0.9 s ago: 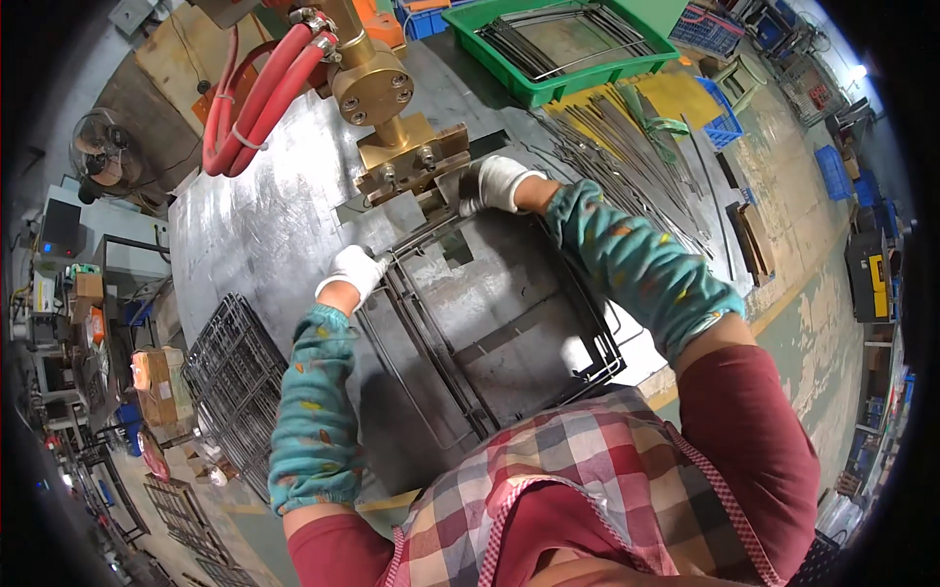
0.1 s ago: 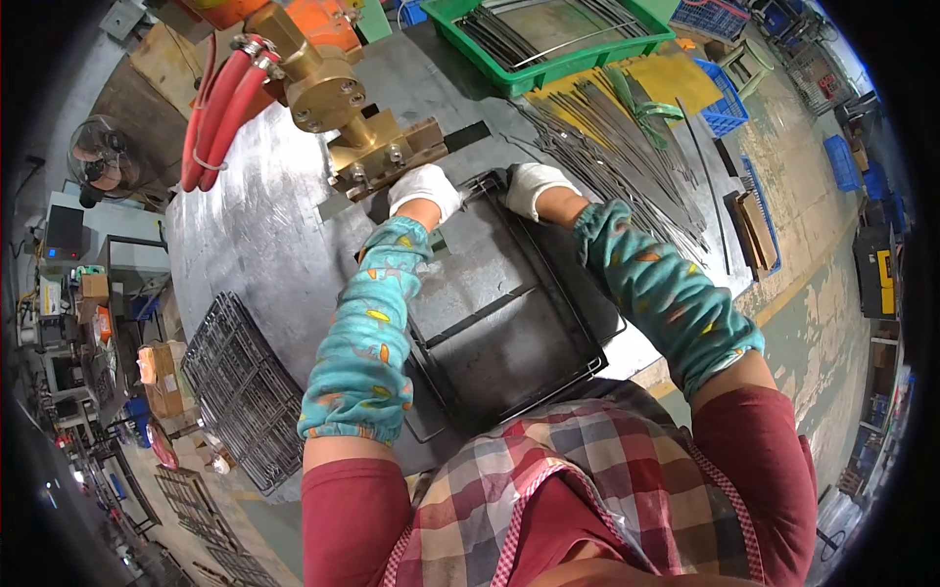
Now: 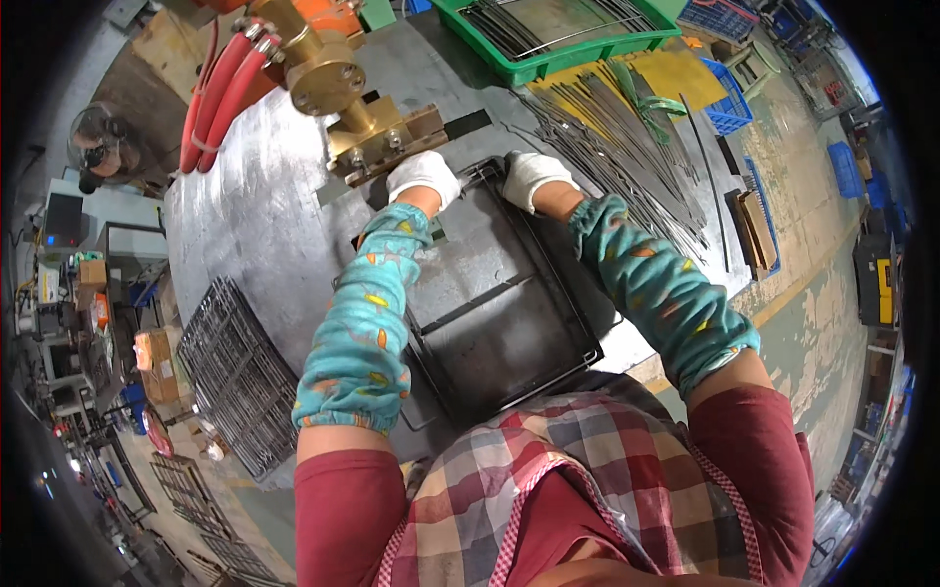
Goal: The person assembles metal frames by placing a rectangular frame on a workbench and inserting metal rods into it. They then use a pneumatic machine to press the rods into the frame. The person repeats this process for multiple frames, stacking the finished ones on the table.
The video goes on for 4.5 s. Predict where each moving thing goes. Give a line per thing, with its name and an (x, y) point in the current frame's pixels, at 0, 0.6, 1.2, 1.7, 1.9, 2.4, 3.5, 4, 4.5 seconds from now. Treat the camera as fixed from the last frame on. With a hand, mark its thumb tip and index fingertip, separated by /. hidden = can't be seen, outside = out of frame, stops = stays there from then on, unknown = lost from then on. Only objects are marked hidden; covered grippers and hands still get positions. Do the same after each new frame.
rectangular metal wire frame with side handles: (470, 304) (470, 310) (470, 310) (470, 310) (470, 310) (471, 300) (468, 292) (479, 287) (478, 285)
left hand: (461, 181)/(437, 174) (400, 317)/(339, 297) (410, 315)/(343, 304) (439, 386)/(361, 363) (436, 381)/(368, 356) (469, 400)/(461, 378) (431, 393)/(431, 384) (475, 258)/(459, 225) (469, 178)/(435, 164)
right hand: (511, 183)/(515, 175) (429, 239)/(418, 218) (397, 289)/(396, 259) (416, 341)/(405, 321) (425, 351)/(415, 319) (559, 351)/(551, 344) (492, 385)/(484, 375) (543, 237)/(557, 183) (536, 222)/(555, 189)

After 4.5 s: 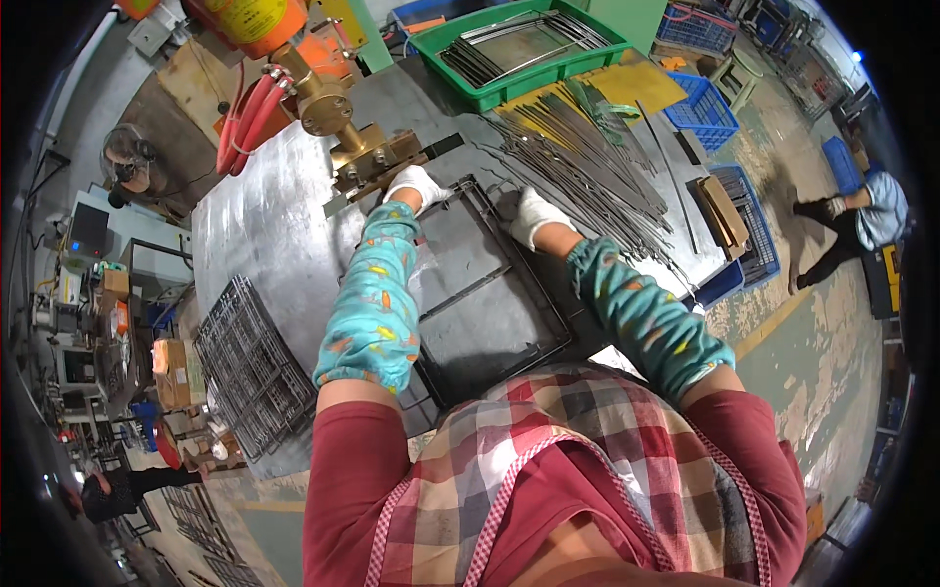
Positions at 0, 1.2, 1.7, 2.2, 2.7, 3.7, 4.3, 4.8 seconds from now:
small bunch of thin metal rods: hidden (595, 164) (583, 174) (453, 291) (455, 295) (445, 298) (444, 308) (453, 317)
left hand: (449, 196)/(421, 187) (406, 288)/(385, 267) (378, 305)/(345, 290) (383, 288)/(340, 267) (399, 280)/(374, 253) (420, 275)/(408, 247) (406, 275)/(400, 249) (426, 278)/(400, 244)
right hand: (505, 226)/(523, 198) (604, 181)/(602, 179) (595, 170)/(594, 173) (459, 290)/(464, 297) (458, 296)/(464, 299) (452, 307)/(456, 293) (438, 306)/(449, 300) (449, 317)/(455, 307)

